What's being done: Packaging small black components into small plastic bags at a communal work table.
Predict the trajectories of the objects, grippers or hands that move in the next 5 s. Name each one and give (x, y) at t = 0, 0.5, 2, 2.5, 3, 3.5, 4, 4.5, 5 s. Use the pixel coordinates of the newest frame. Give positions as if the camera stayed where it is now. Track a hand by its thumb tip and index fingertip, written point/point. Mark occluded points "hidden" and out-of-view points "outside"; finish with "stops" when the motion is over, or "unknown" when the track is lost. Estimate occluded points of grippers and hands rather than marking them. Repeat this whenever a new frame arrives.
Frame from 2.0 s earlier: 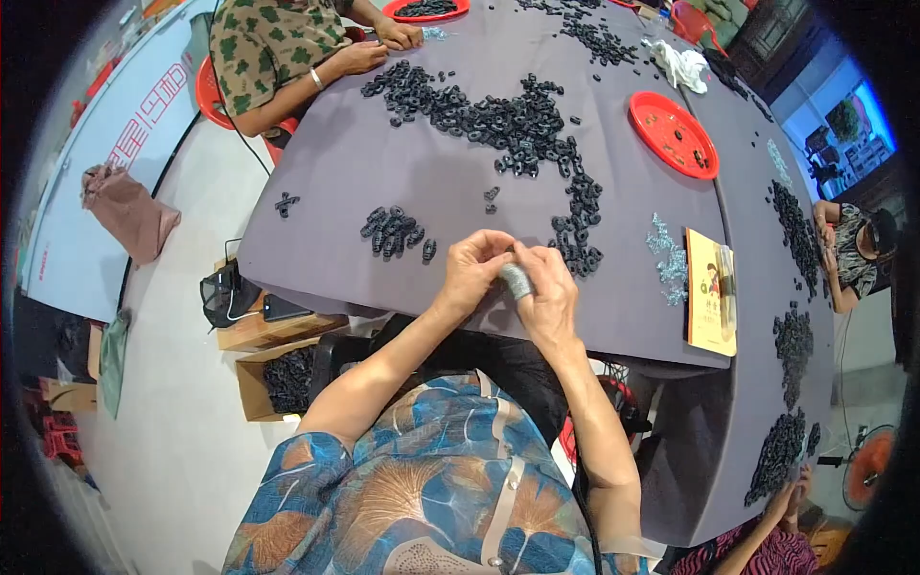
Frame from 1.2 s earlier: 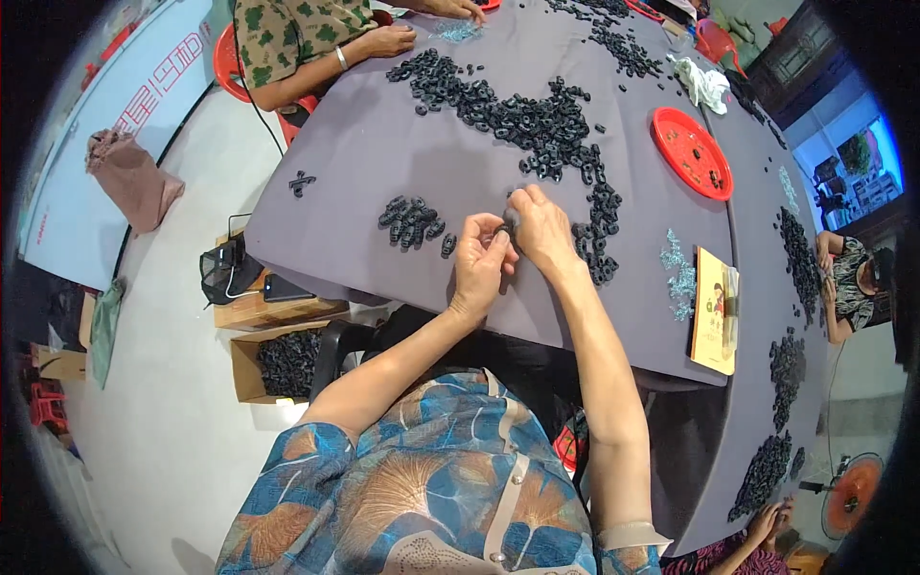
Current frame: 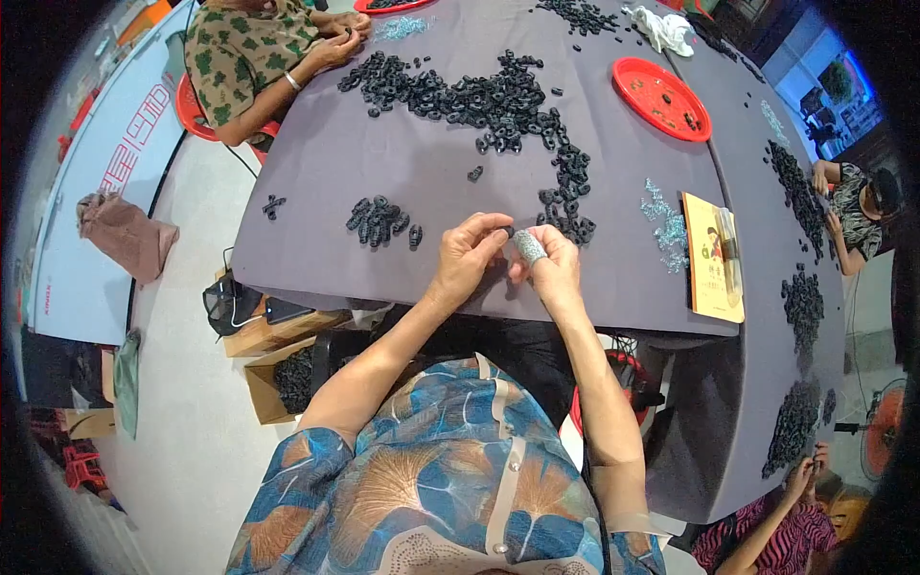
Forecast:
right hand: (526, 241)/(519, 237) (522, 252)/(512, 250) (521, 256)/(506, 254) (522, 255)/(512, 253) (518, 254)/(508, 251) (518, 253)/(513, 248) (518, 252)/(508, 249) (516, 255)/(503, 255) (496, 261)/(503, 234)

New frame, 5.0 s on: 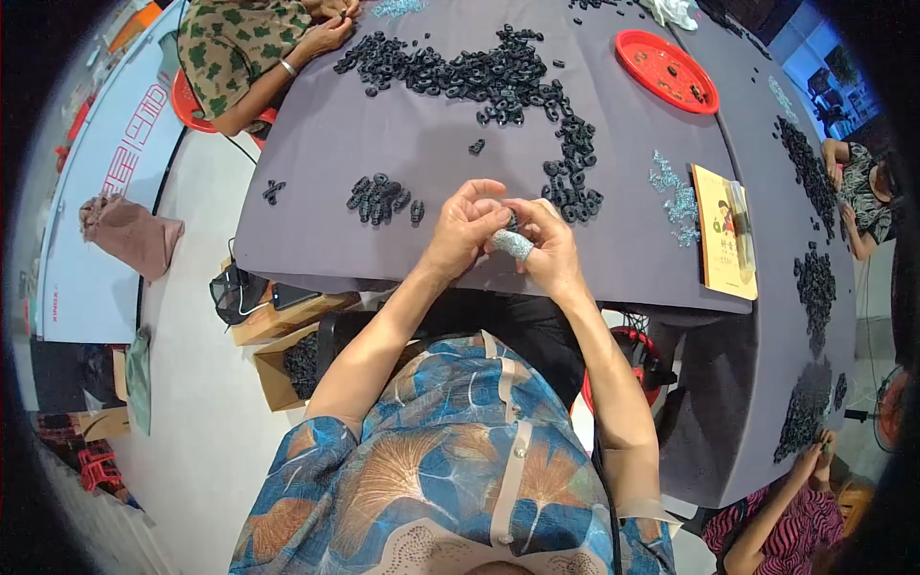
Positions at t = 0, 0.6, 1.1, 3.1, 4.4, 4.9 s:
black plastic oval housing: (512, 221) (514, 219) (493, 214) (415, 209) stops
black plastic oval housing: hidden hidden hidden (508, 188) (524, 205) (519, 212)
left hand: (505, 208)/(502, 189) (504, 210)/(510, 196) (488, 207)/(490, 199) (506, 191)/(511, 182) (515, 200)/(520, 194) (509, 203)/(514, 203)
right hand: (500, 236)/(506, 208) (497, 231)/(505, 209) (669, 226)/(667, 215) (587, 202)/(585, 188) (536, 222)/(536, 210) (527, 224)/(532, 216)

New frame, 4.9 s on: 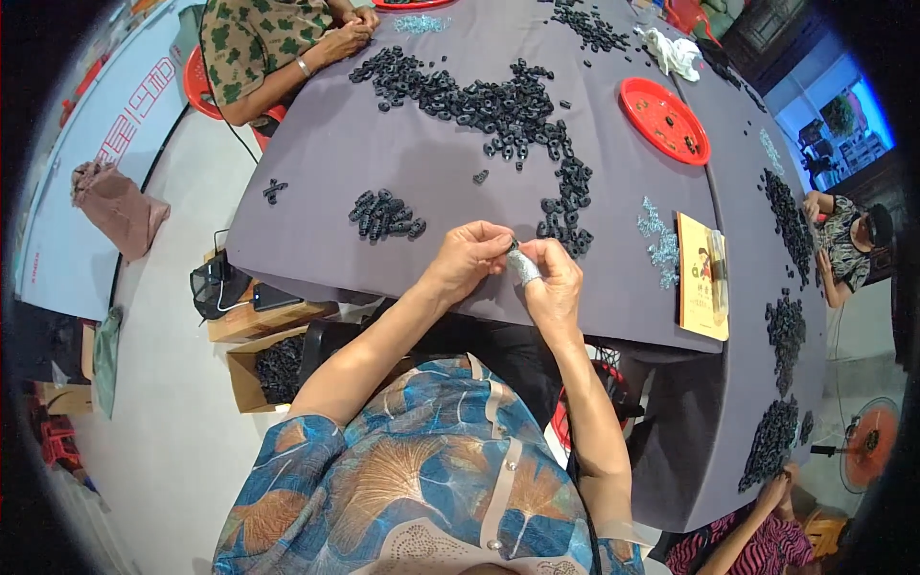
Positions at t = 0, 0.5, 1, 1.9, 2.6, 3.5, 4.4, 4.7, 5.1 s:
black plastic oval housing: (513, 244) (485, 227) (483, 232) (501, 239) stops
small black plastic insert: (477, 178) (477, 178) (497, 219) (522, 242) (519, 245) (506, 247) hidden hidden hidden
left hand: (504, 235)/(509, 236) (475, 218)/(481, 217) (475, 223)/(481, 219) (488, 229)/(495, 226) (491, 231)/(494, 226) (496, 234)/(497, 231) stops
right hand: (520, 257)/(525, 250) (506, 187)/(494, 169) (507, 203)/(505, 193) (526, 246)/(522, 230) (525, 249)/(524, 239) (512, 257)/(505, 255) (519, 258)/(508, 260) (517, 258)/(506, 261) (513, 263)/(504, 263)

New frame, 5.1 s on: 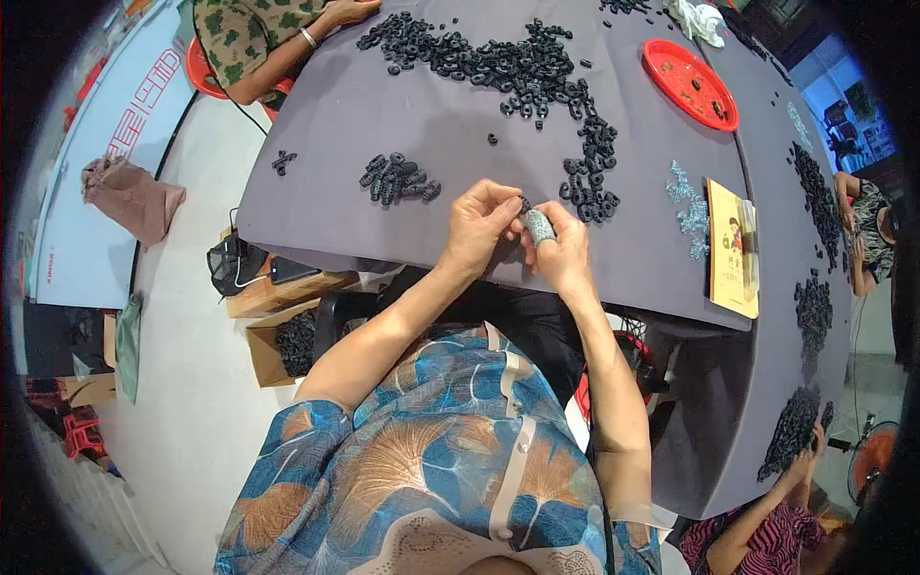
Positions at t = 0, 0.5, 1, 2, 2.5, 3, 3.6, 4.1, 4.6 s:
bunch of assembled black components: (395, 178) (395, 178) (395, 178) (395, 178) (406, 187) (390, 170) (362, 165) hidden hidden
left hand: (517, 199)/(517, 197) (516, 200)/(518, 196) (516, 199)/(516, 195) (489, 195)/(493, 189) (423, 171)/(402, 147) (418, 171)/(409, 162) (381, 171)/(381, 162) (292, 178)/(290, 171) (271, 319)/(270, 317)
right hand: (536, 226)/(526, 225) (537, 228)/(524, 225) (534, 223)/(530, 223) (520, 232)/(523, 204) stops

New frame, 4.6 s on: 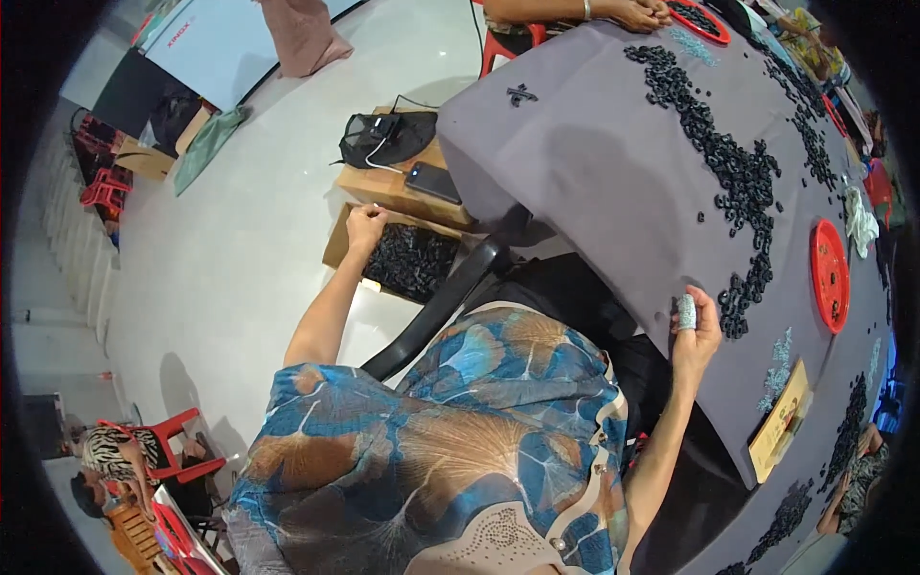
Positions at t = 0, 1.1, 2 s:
left hand: (384, 212)/(383, 210) (528, 184)/(528, 180) (736, 226)/(742, 217)

